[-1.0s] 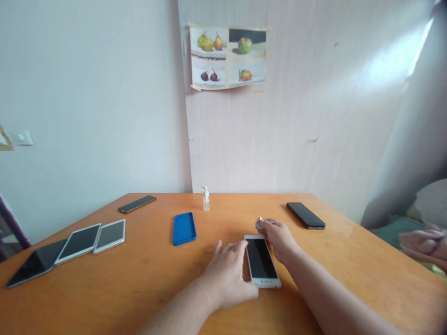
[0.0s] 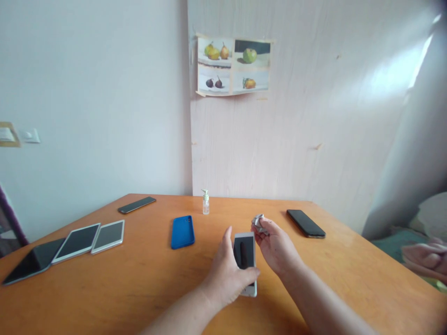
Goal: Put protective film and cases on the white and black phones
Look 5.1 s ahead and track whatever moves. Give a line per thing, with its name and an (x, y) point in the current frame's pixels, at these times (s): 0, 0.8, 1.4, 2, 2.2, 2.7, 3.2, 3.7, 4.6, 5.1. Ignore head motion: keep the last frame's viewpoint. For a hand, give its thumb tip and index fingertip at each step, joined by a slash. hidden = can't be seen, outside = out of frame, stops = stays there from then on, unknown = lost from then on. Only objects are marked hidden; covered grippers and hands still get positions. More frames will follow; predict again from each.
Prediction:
white smartphone: (245, 261) (236, 247) (227, 244) (230, 251) (232, 251) (232, 252) (233, 252) (230, 251) (234, 257) (233, 256)
small crumpled cleaning wipe: (259, 225) (252, 231) (249, 239) (245, 241) (252, 229) (251, 236) (254, 235) (255, 262) (259, 253) (259, 252)
left hand: (253, 270)/(229, 229) (233, 264)/(236, 227) (238, 258)/(237, 228) (234, 262)/(240, 233) (236, 266)/(243, 234) (236, 265)/(243, 235) (238, 266)/(245, 234) (236, 264)/(243, 233) (236, 271)/(248, 239) (235, 272)/(248, 239)
right hand: (262, 220)/(260, 220) (249, 229)/(249, 234) (250, 239)/(250, 238) (245, 241)/(250, 240) (252, 226)/(251, 229) (248, 231)/(250, 238) (252, 223)/(251, 236) (248, 250)/(253, 261) (252, 239)/(259, 251) (252, 241)/(259, 251)

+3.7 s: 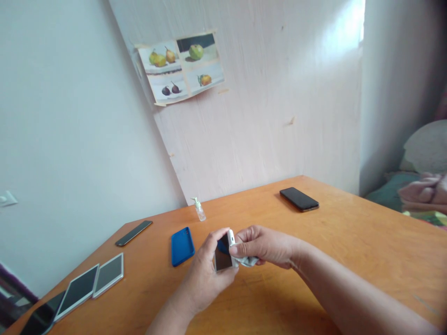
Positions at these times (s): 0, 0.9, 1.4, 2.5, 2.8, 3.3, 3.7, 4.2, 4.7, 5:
white smartphone: (224, 253) (229, 258) (228, 258) (227, 256) (230, 258) (224, 254) (233, 262) (232, 264) (230, 249) (228, 242)
small crumpled cleaning wipe: (245, 259) (249, 247) (249, 247) (247, 257) (247, 249) (245, 268) (248, 245) (247, 256) (249, 245) (247, 246)
left hand: (232, 265)/(231, 232) (233, 272)/(237, 237) (233, 273)/(237, 237) (231, 271)/(235, 237) (233, 274)/(237, 240) (229, 269)/(232, 237) (236, 280)/(242, 246) (232, 277)/(241, 244) (243, 278)/(220, 230) (246, 270)/(233, 247)
right hand: (234, 250)/(244, 257) (237, 237)/(250, 245) (238, 239)/(250, 245) (235, 250)/(246, 252) (235, 242)/(248, 246) (233, 264)/(242, 265) (235, 232)/(248, 242) (232, 246)/(245, 252) (237, 235)/(247, 244) (238, 232)/(248, 241)

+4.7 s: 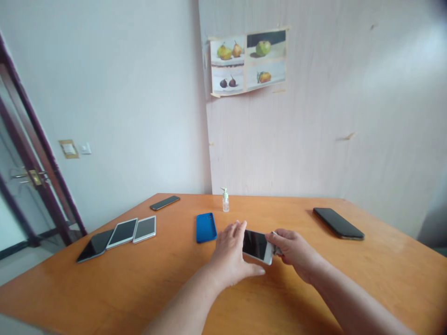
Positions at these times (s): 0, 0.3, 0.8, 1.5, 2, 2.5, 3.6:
white smartphone: (254, 245) (254, 238) (254, 233) (266, 243) (262, 246) (264, 241) (265, 241)
small crumpled cleaning wipe: (276, 248) (274, 248) (268, 249) (277, 230) (265, 238) (257, 240) (275, 225)
left hand: (263, 276)/(246, 224) (268, 270)/(258, 244) (252, 265)/(256, 252) (255, 254)/(256, 253) (259, 248)/(256, 255) stops
right hand: (266, 234)/(273, 246) (267, 231)/(275, 243) (260, 243)/(269, 253) (269, 230)/(272, 234) (263, 236)/(261, 238) (263, 242)/(257, 234) (276, 231)/(274, 222)

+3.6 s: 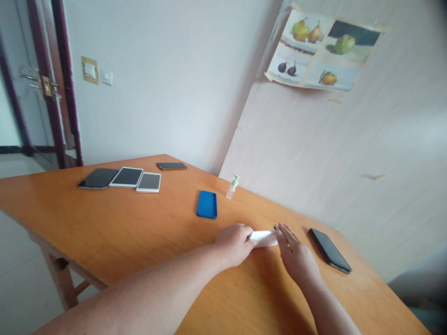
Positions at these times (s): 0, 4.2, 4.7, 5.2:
small crumpled cleaning wipe: (277, 229) hidden hidden (260, 235)

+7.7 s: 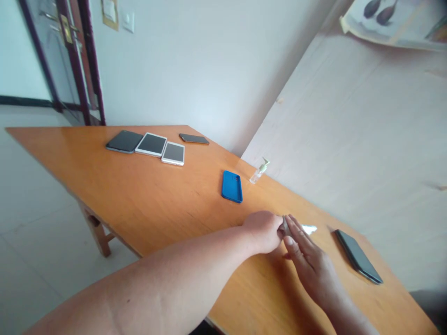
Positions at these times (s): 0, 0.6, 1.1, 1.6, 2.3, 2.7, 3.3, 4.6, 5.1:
white smartphone: (302, 231) (291, 223) (289, 227) (289, 226) (289, 223) (298, 224) (288, 224) (290, 224) (287, 221)
small crumpled cleaning wipe: (285, 227) (299, 222) (310, 223) (308, 221) (299, 223) (291, 221) (303, 221) (308, 219) (301, 225)
left hand: (288, 233)/(282, 234) (288, 231)/(275, 231) (287, 231)/(277, 230) (290, 230)/(279, 228) (287, 230)/(277, 225) (283, 230)/(277, 224) stops
right hand: (290, 240)/(290, 220) (297, 232)/(298, 215) (305, 230)/(306, 215) (303, 230)/(306, 214) (303, 230)/(301, 213) (295, 233)/(291, 213) (309, 230)/(300, 216) (302, 232)/(296, 219) (294, 229)/(293, 215)

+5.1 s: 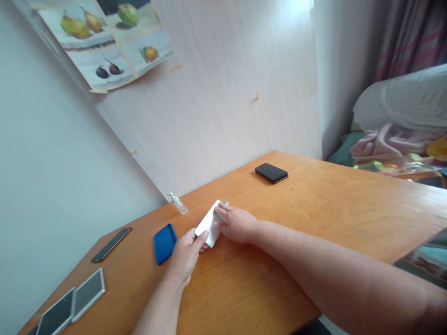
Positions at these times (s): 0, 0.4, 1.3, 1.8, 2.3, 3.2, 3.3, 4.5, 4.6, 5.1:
white smartphone: (210, 224) (211, 227) (212, 227) (216, 217) (212, 218) (211, 224) (211, 226) (215, 229) stops
small crumpled cleaning wipe: (220, 214) (219, 214) (216, 213) (206, 228) (211, 222) (216, 218) (223, 210) (225, 217) (223, 221) (220, 230)
right hand: (215, 227)/(213, 213) (214, 228)/(213, 211) (210, 233)/(211, 212) (205, 245)/(204, 221) (208, 242)/(206, 226) (217, 232)/(212, 225) (224, 223)/(219, 219) (229, 217)/(227, 218) (223, 223)/(222, 225) (223, 224)/(223, 227)

